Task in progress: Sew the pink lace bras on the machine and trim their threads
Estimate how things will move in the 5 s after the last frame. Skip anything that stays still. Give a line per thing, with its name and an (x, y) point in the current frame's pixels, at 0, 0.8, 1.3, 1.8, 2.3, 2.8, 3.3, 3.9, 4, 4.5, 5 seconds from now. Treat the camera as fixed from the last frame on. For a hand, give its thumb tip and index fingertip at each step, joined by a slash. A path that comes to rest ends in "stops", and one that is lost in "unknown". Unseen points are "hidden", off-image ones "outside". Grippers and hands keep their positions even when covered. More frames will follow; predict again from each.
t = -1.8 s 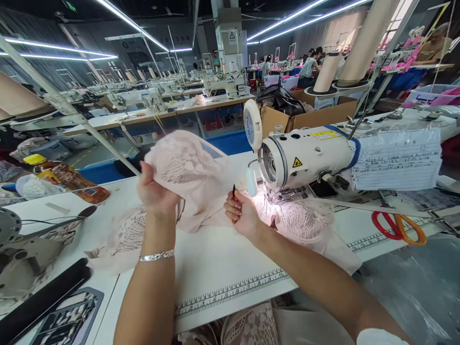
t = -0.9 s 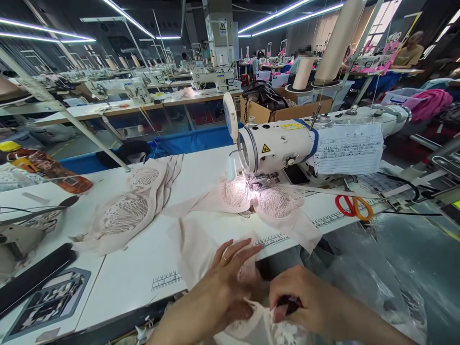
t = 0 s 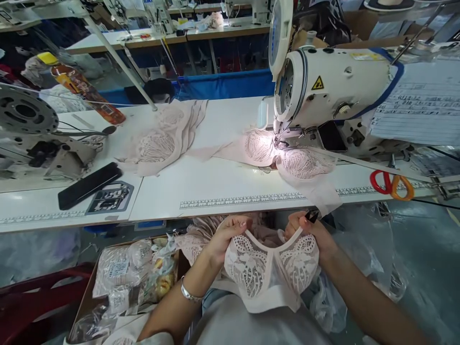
pink lace bra: (271, 271) (287, 280) (296, 261) (287, 256) (283, 243) (280, 241) (299, 265) (295, 249) (296, 249) (297, 248) (287, 243)
small black thread snips: (312, 216) (349, 267) (318, 259) (329, 255) (340, 240) (335, 231) (316, 245) (336, 233) (337, 233) (326, 232) (376, 239)
left hand: (247, 223)/(235, 233) (289, 218)/(278, 215) (297, 248)/(294, 240) (276, 233)/(271, 233) (258, 226)/(257, 226) (258, 223)/(255, 225) (305, 246)/(296, 256) (295, 234)/(284, 243) (292, 234)/(282, 243) (289, 230)/(280, 242) (259, 232)/(260, 236)
right hand: (302, 219)/(308, 231) (337, 289)/(344, 294) (299, 251)/(302, 262) (307, 255)/(313, 266) (316, 231)/(326, 244) (315, 224)/(315, 231) (295, 242)/(300, 248) (312, 229)/(316, 234) (313, 230)/(318, 235) (303, 233)/(296, 220) (342, 229)/(335, 238)

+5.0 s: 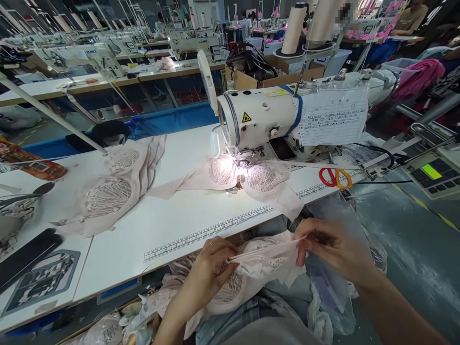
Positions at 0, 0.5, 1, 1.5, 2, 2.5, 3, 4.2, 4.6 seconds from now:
pink lace bra: (259, 265) (252, 261) (250, 257) (245, 259) (246, 263) (277, 268) (280, 263) (273, 265) (273, 265)
small black thread snips: (322, 239) (314, 225) (307, 221) (302, 220) (321, 212) (291, 246) (299, 235) (292, 236) (285, 239)
left hand: (235, 261)/(237, 265) (226, 259)/(222, 260) (221, 251)/(219, 250) (222, 251)/(219, 253) (226, 255)/(221, 257) (275, 251)/(275, 265) (275, 242)/(276, 252) (272, 241)/(274, 246) (274, 242)/(276, 247)
right hand: (296, 237)/(295, 247) (295, 222)/(297, 230) (286, 221)/(288, 226) (283, 221)/(288, 227) (301, 222)/(304, 223) (274, 250)/(279, 258) (277, 231)/(280, 244) (272, 240)/(280, 244) (270, 241)/(270, 244)

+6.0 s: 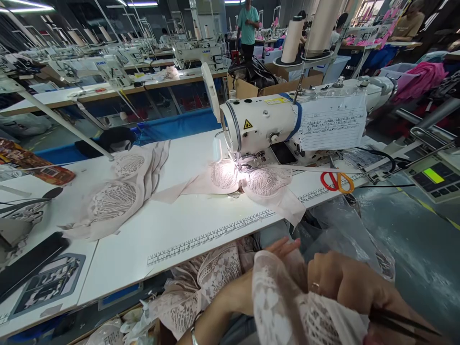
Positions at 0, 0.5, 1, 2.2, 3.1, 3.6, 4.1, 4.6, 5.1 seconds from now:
pink lace bra: (291, 305) (214, 286) (221, 259) stops
small black thread snips: (399, 324) (257, 256) hidden (258, 175) (257, 182) stops
right hand: outside/(362, 331) (252, 261)/(262, 266) unknown

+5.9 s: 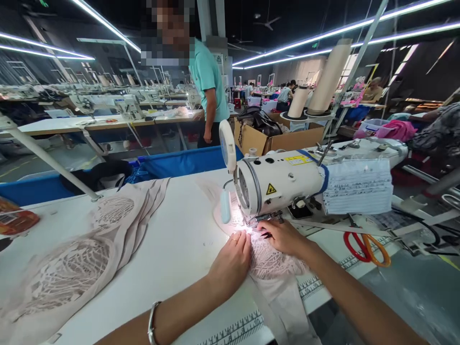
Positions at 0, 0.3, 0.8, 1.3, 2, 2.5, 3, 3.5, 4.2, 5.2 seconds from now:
pink lace bra: (260, 251) (259, 250) (261, 251) (260, 255) (254, 252) (247, 254) (252, 253) (244, 260) (228, 231) (221, 231)
small black thread snips: (265, 235) (264, 235) (264, 234) (269, 236) (269, 239) (269, 243) (271, 242) (272, 248) stops
left hand: (245, 252)/(251, 237) (241, 251)/(250, 237) (244, 249)/(251, 236) (254, 252)/(250, 235) (246, 245)/(248, 234) (235, 236)/(245, 230) (253, 254)/(253, 254) (248, 247)/(253, 247) (240, 241)/(247, 243) (247, 246)/(245, 242)
right hand: (270, 236)/(256, 231) (268, 236)/(255, 230) (269, 236)/(254, 228) (269, 235)/(254, 229) (271, 236)/(253, 230) (269, 237)/(252, 232) (271, 240)/(254, 236) (262, 238)/(253, 241) stops

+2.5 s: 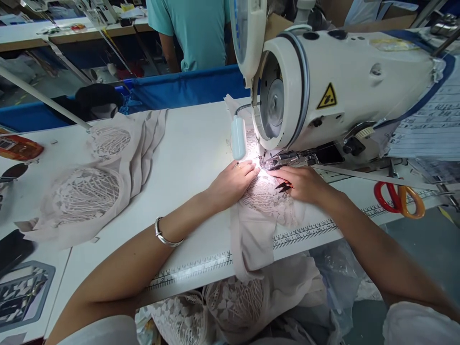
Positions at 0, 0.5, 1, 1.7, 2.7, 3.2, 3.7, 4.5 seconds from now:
pink lace bra: (259, 195) (265, 194) (255, 200) (238, 170) (230, 169) (227, 169) (226, 165) (220, 152)
small black thread snips: (284, 186) (286, 185) (288, 191) (287, 191) (288, 191) (292, 193) hidden hidden
left hand: (247, 176)/(259, 172) (267, 195)/(266, 195) (262, 188)/(267, 188) (253, 181)/(259, 184) (260, 187)/(258, 184) (263, 192)/(262, 197) (255, 190)/(266, 186) (244, 173)/(259, 174)
right hand: (285, 180)/(266, 174) (287, 183)/(268, 179) (279, 181)/(267, 183) (277, 182)/(265, 182) (280, 181)/(268, 183) (277, 183)/(271, 188) unknown

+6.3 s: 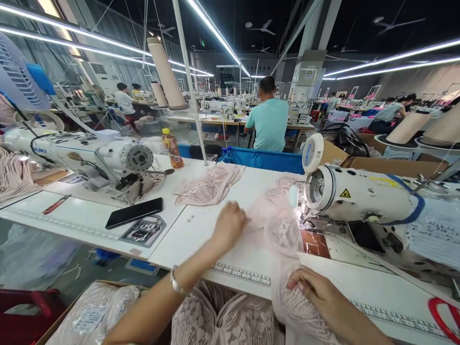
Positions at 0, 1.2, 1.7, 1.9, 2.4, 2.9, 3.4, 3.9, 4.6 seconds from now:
pink lace bra: (286, 264) (273, 254) (273, 266) (267, 266) (276, 271) (293, 273) (310, 270) stops
small black thread snips: (318, 301) (291, 273) (284, 284) (270, 281) (292, 280) (313, 275) (313, 240) (313, 237) (311, 243)
left hand: (249, 219)/(251, 226) (287, 276)/(278, 290) (269, 233)/(265, 252) (268, 233)/(260, 250) (272, 237)/(265, 247) (267, 224)/(269, 218) (299, 245)/(313, 248) (305, 255)/(303, 240) (306, 257)/(303, 239)
right hand: (292, 277)/(290, 293) (280, 265)/(280, 277) (276, 276)/(279, 290) (263, 279)/(275, 293) (283, 275)/(297, 294) (307, 274)/(312, 289) (313, 238)/(310, 234) (307, 236)/(311, 239) (311, 239)/(307, 238)

